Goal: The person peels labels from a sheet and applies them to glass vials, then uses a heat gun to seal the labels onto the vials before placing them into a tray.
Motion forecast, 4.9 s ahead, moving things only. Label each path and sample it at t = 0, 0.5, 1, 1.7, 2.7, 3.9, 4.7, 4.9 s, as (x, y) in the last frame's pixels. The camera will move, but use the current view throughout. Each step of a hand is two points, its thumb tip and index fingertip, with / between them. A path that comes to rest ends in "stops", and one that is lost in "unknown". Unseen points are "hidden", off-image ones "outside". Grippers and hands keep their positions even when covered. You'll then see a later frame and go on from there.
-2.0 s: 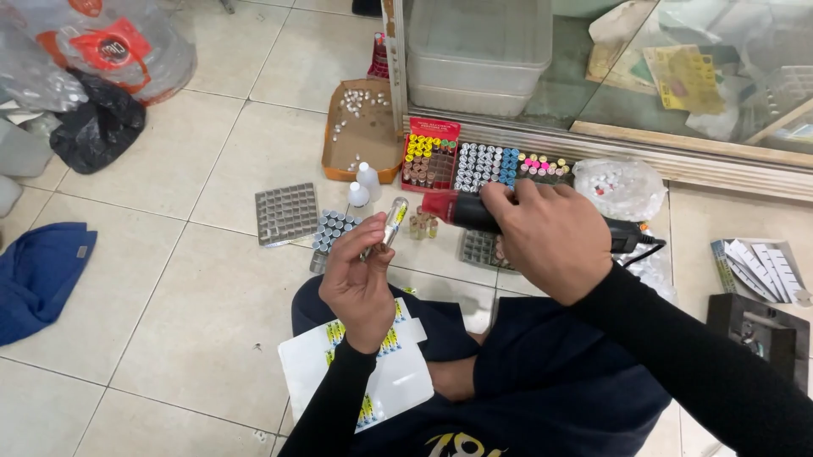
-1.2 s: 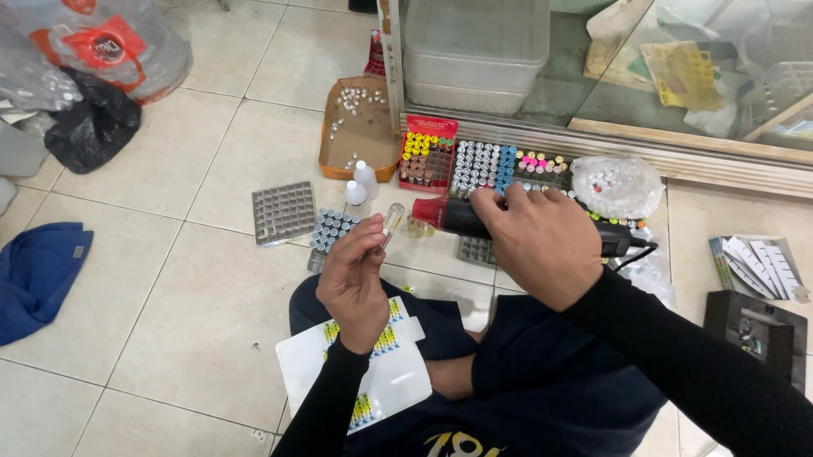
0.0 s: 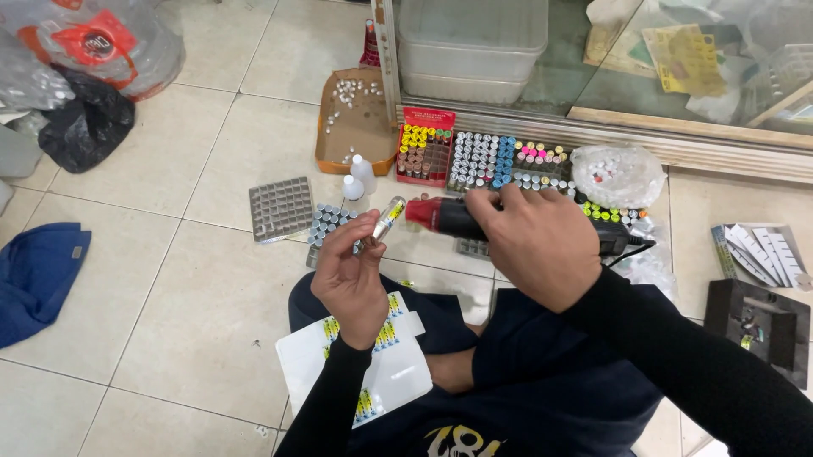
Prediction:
black heat gun with red nozzle: (508, 225) (522, 215) (502, 213) (452, 254) (436, 261) hidden (451, 259) (451, 259)
glass vial with copper cap: (384, 223) (383, 224) (379, 227) (361, 238) (380, 230) (421, 244) (434, 249) (434, 248)
left hand: (378, 237)/(370, 228) (377, 240)/(366, 229) (367, 237)/(357, 227) (328, 233)/(336, 210) (354, 222)/(362, 198) (404, 225)/(415, 206) (440, 235)/(436, 205) (438, 231)/(438, 209)
right hand: (496, 226)/(492, 207) (507, 229)/(505, 199) (498, 234)/(497, 200) (449, 274)/(459, 250) (437, 278)/(446, 258) (435, 271)/(421, 249) (447, 282)/(442, 254) (448, 280)/(443, 254)

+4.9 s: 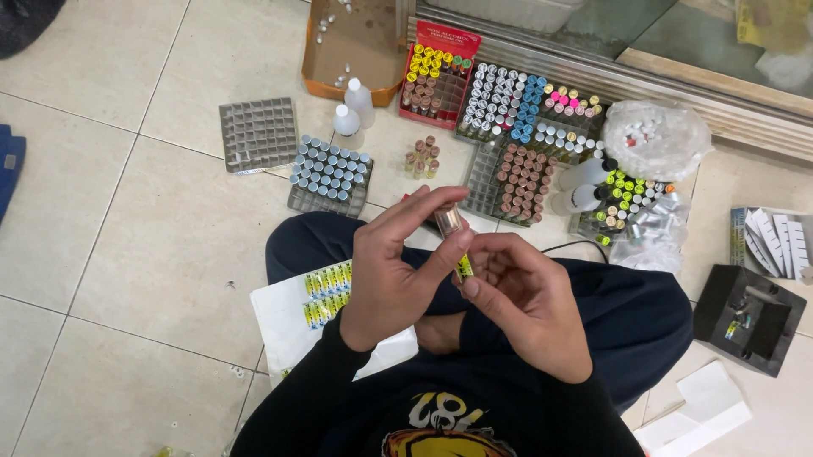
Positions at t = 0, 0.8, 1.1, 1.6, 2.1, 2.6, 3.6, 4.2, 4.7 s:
glass vial with copper cap: (455, 244) (449, 254) (470, 269) (505, 261) (527, 181) (514, 178) (513, 182) hidden hidden
left hand: (466, 230)/(468, 196) (462, 253)/(444, 190) (481, 280)/(477, 209) (480, 281)/(476, 222) (413, 232)/(410, 205) (405, 217)/(401, 194) (400, 218)/(396, 198) (390, 222)/(384, 203) (334, 228)/(329, 210)
right hand: (466, 284)/(462, 246) (476, 292)/(465, 249) (484, 284)/(469, 256) (534, 264)/(526, 239) (531, 190)/(525, 177) (511, 186)/(508, 176) (503, 197)/(511, 187) (457, 183)/(460, 164) (448, 175)/(456, 174)

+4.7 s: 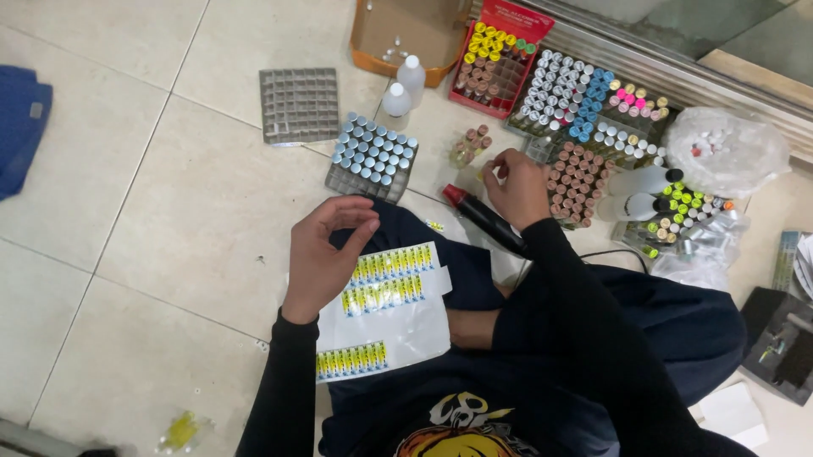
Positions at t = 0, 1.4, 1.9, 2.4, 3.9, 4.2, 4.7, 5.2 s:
glass vial with copper cap: (490, 171) (282, 310) (287, 314) (291, 312) (287, 311) (285, 312) (280, 309) (275, 304)
white sheet of yellow labels: (373, 314) (358, 308) (355, 308) (358, 304) (352, 308) (348, 308) (345, 305) (347, 302)
left hand: (376, 222)/(373, 203) (328, 305)/(328, 287) (333, 307)/(336, 281) (336, 308)/(341, 282) (329, 306)/(335, 279) (326, 306)/(331, 281) (321, 303)/(329, 282) (316, 291)/(318, 275)
right hand: (488, 170)/(496, 169) (353, 299)/(342, 280) (354, 299)/(352, 276) (356, 291)/(353, 275) (352, 291)/(352, 276) (353, 294)/(345, 282) (353, 289)/(345, 287) (366, 315)/(362, 315)

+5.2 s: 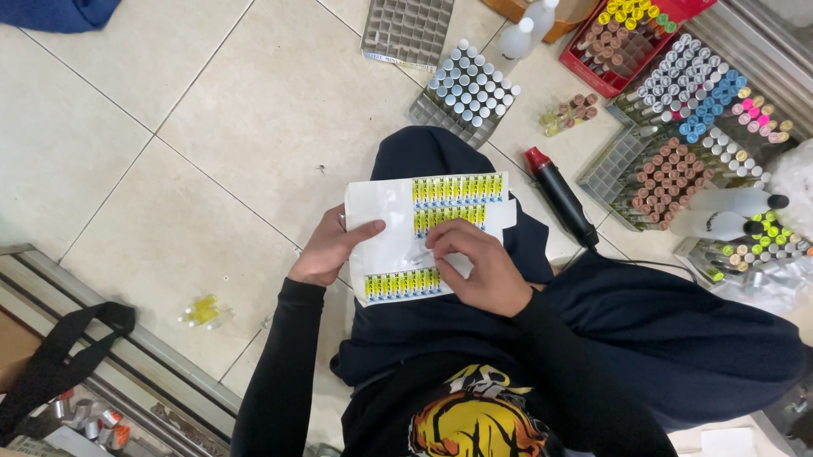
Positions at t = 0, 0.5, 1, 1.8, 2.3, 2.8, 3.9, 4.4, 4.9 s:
glass vial with copper cap: (343, 222) (337, 229) (418, 230) (493, 211) (513, 222) (523, 234) (517, 243) stops
small yellow label sticker: (428, 246) (463, 211) (493, 229) (529, 250) (526, 241) (525, 252) (523, 258) (525, 259) (530, 265)
left hand: (390, 220)/(391, 207) (403, 226)/(393, 210) (483, 229)/(484, 219) (481, 179)/(515, 173) (506, 199)/(543, 168) (511, 213)/(553, 163) (517, 229)/(555, 176) (517, 231)/(558, 180) (546, 270)/(565, 186)
right hand: (436, 259)/(434, 258) (481, 223)/(478, 219) (506, 247)/(505, 227) (530, 245)/(527, 244) (531, 240)/(530, 236) (529, 248)/(527, 246) (527, 254)/(527, 249) (528, 256)/(530, 253) (525, 260)/(528, 257)

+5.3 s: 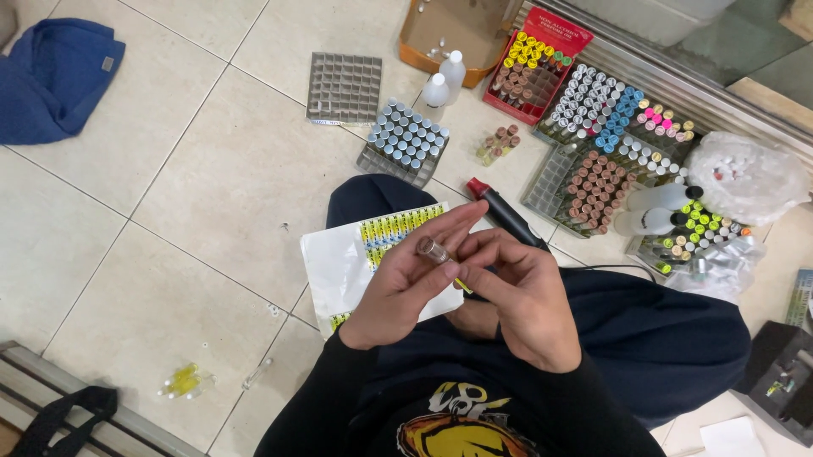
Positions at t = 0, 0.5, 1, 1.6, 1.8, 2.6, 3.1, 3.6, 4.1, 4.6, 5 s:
small yellow label sticker: (459, 279) (455, 277) (455, 272) (455, 272) (454, 273) (454, 277) (438, 269) (440, 273) (439, 276) (442, 268) (448, 287)
left hand: (460, 268)/(469, 204) (451, 258)/(471, 203) (439, 246)/(472, 203) (439, 249)/(471, 204) (441, 249)/(473, 204) (436, 250)/(475, 206) (416, 234)/(462, 201) (419, 228)/(476, 202) (419, 231)/(477, 203) (425, 238)/(477, 213) (434, 249)/(486, 226)
right hand: (453, 271)/(456, 268) (452, 272)/(457, 268) (453, 270)/(458, 268) (451, 272)/(456, 269) (449, 273)/(456, 270) (446, 278)/(463, 273) (475, 280)/(477, 272) (496, 279)/(462, 287) (500, 283)/(461, 285) (511, 285)/(448, 281) (514, 282)/(449, 292)

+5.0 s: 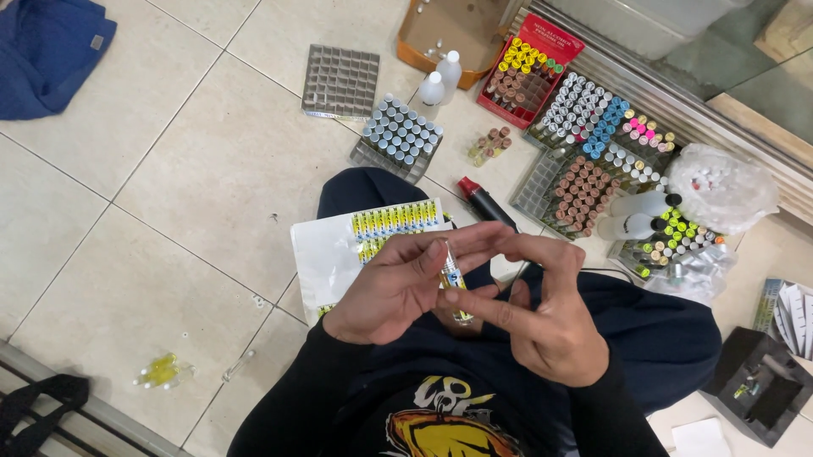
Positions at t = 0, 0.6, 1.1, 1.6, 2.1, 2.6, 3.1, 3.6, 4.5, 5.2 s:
black heat gun with red nozzle: (494, 213) (494, 213) (494, 213) (494, 213) (494, 213) (491, 217) (544, 217) (637, 253) (702, 271) (685, 284)
glass vial with copper cap: (453, 275) (458, 295) (458, 287) (453, 271) (423, 233) (412, 221) (427, 203) (455, 192) (470, 200) (470, 202)
small yellow label sticker: (456, 286) (462, 309) (463, 298) (457, 279) (428, 237) (416, 227) (431, 210) (461, 200) (474, 211) (474, 213)
left hand: (446, 247)/(495, 228) (452, 254)/(507, 242) (450, 254)/(502, 232) (438, 238)/(486, 220) (409, 207)/(434, 182) (391, 196)/(410, 173) (414, 184)/(428, 160) (459, 181)/(468, 147) (473, 191)/(486, 158) (474, 193)/(485, 159)
right hand: (521, 283)/(456, 291) (513, 293)/(467, 287) (531, 296)/(467, 288) (532, 310)/(467, 310) (527, 269)/(494, 266) (487, 239)/(493, 201) (526, 233)/(525, 196) (572, 253)/(559, 199) (581, 252)/(573, 197) (577, 270)/(561, 217)

